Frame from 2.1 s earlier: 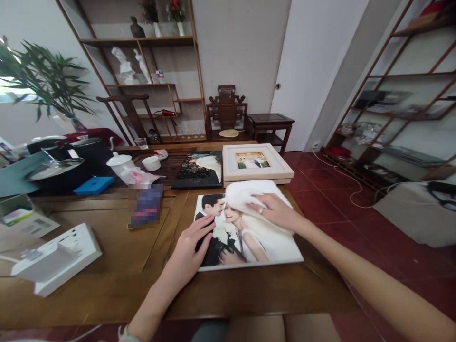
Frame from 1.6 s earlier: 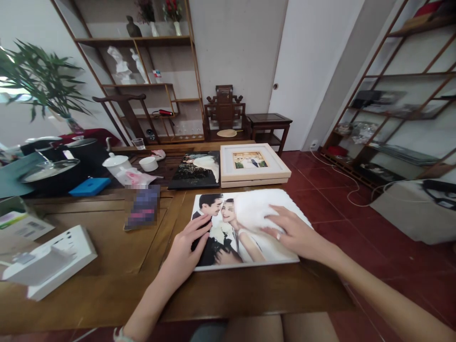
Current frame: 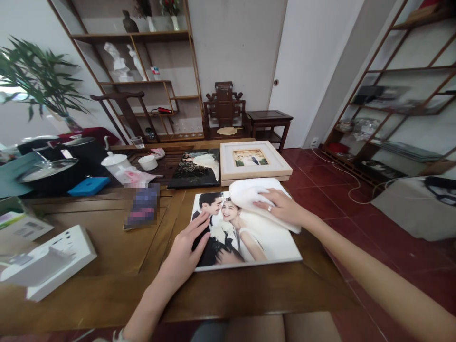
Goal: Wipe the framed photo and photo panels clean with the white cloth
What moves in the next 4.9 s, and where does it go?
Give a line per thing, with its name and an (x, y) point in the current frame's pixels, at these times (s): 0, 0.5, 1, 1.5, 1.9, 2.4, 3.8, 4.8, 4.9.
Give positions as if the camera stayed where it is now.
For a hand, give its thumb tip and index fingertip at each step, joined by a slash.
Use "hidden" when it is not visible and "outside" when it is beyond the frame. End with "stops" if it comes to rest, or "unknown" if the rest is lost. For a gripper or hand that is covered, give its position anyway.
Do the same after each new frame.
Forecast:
white cloth: (261, 199) (265, 241) (250, 199) (257, 240) (251, 225) (245, 217) (245, 199) (326, 149) (328, 136)
wedding photo panel with yellow stand: (242, 228) (242, 228) (242, 228) (242, 228) (242, 228) (242, 228) (242, 228) (281, 195) (271, 202)
left hand: (209, 233)/(214, 220) (209, 233)/(214, 221) (209, 234)/(215, 221) (209, 233)/(214, 221) (209, 234)/(214, 222) (209, 233)/(214, 220) (177, 213)/(185, 204) (198, 220)/(197, 208) (206, 225)/(207, 215)
right hand: (255, 205)/(249, 204) (266, 272)/(255, 269) (241, 208)/(236, 207) (251, 269)/(241, 266) (243, 242)/(238, 239) (232, 237)/(228, 233) (230, 209)/(226, 209) (298, 215)/(305, 195) (316, 198)/(328, 178)

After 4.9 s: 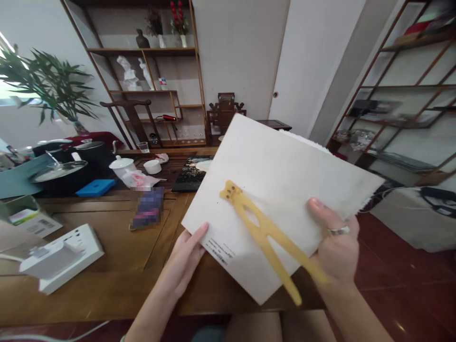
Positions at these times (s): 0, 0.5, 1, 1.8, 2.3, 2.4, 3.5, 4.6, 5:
white cloth: (317, 147) (306, 231) (314, 231) (345, 198) (297, 192) (271, 217) (271, 207) (273, 206) (294, 254)
wedding photo panel with yellow stand: (269, 204) (230, 232) (217, 243) (226, 243) (234, 236) (236, 234) (240, 233) stops
left hand: (210, 225)/(210, 216) (190, 217)/(197, 215) (184, 222)/(193, 224) (195, 221)/(201, 223) unknown
right hand: (308, 200)/(319, 184) (307, 218)/(302, 209) (326, 213)/(327, 214) (333, 206)/(348, 191) (301, 214)/(292, 199) (279, 233)/(271, 237) (269, 229)/(262, 235) (265, 226)/(257, 225) (303, 294)/(288, 299)

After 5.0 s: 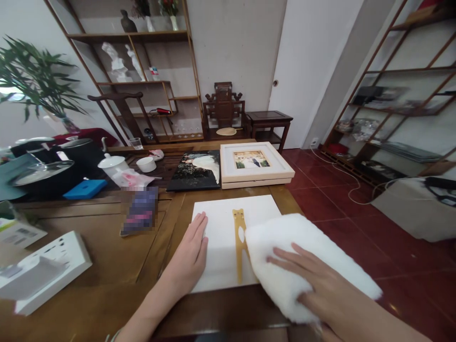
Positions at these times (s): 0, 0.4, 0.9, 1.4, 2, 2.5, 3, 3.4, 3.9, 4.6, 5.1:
white cloth: (303, 261) (283, 222) (297, 248) (280, 218) (310, 273) (276, 205) (284, 226) (278, 211) (284, 232) (273, 202) (289, 237)
right hand: (316, 309)/(298, 314) (277, 249)/(267, 248) (301, 291)/(285, 290) (274, 245)/(268, 247) (321, 323)/(298, 321) (258, 221)/(252, 216) (286, 257)/(272, 257) (271, 236)/(266, 238) (292, 268)/(279, 273) (266, 225)/(259, 223) (289, 269)/(276, 271)

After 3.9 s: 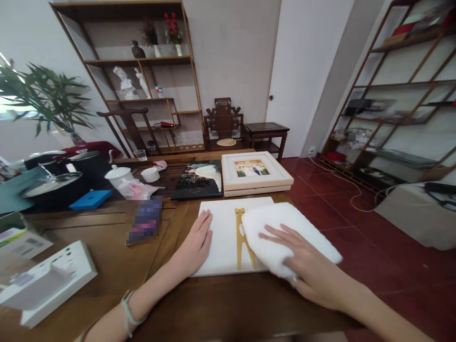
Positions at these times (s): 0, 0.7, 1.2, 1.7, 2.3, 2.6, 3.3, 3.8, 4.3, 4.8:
white cloth: (286, 237) (275, 209) (292, 242) (276, 211) (287, 235) (268, 209) (247, 211) (258, 268) (242, 223) (251, 219)
right hand: (296, 274)/(284, 280) (268, 231)/(261, 230) (293, 276)/(281, 278) (271, 237)/(261, 237) (287, 266)/(279, 271) (260, 228)/(247, 225) (238, 233)/(227, 230) (237, 314)/(241, 309) (227, 252)/(222, 251) (241, 246)/(232, 243)

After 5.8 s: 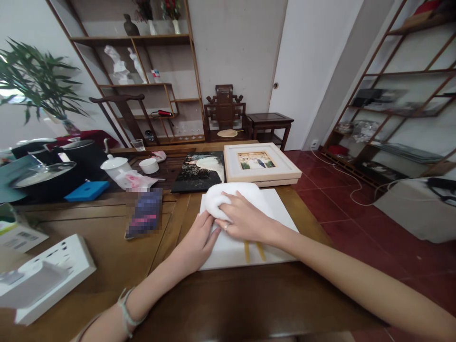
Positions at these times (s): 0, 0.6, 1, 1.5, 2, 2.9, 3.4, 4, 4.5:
white cloth: (237, 203) (283, 199) (316, 256) (281, 206) (291, 225) (285, 215) (278, 259) (259, 209) (265, 233)
right hand: (225, 219)/(218, 216) (286, 213)/(269, 211) (332, 286)/(309, 295) (272, 230)/(272, 235) (288, 256)/(295, 266) (281, 238)/(275, 241) (260, 301)/(265, 301) (244, 237)/(239, 233) (250, 274)/(243, 264)

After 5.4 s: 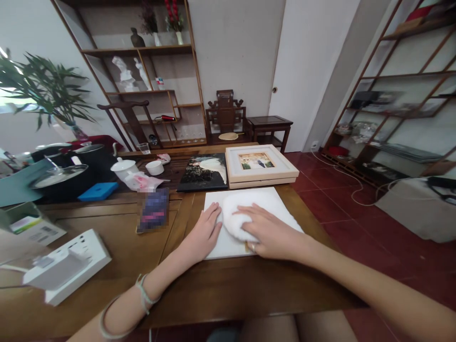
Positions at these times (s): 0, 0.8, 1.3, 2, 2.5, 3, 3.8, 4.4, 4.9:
white cloth: (256, 216) (262, 218) (242, 242) (230, 201) (272, 199) (307, 241) (308, 241) (276, 196) (295, 233)
left hand: (221, 223)/(225, 210) (221, 223)/(222, 209) (210, 206)/(215, 197) (220, 220)/(227, 216) (220, 223)/(225, 211) stops
right hand: (251, 244)/(241, 239) (257, 247)/(242, 241) (236, 285)/(228, 279) (222, 208)/(218, 209) (260, 192)/(259, 195) (319, 270)/(294, 271) (319, 270)/(293, 268) (273, 210)/(266, 210) (300, 254)/(293, 257)

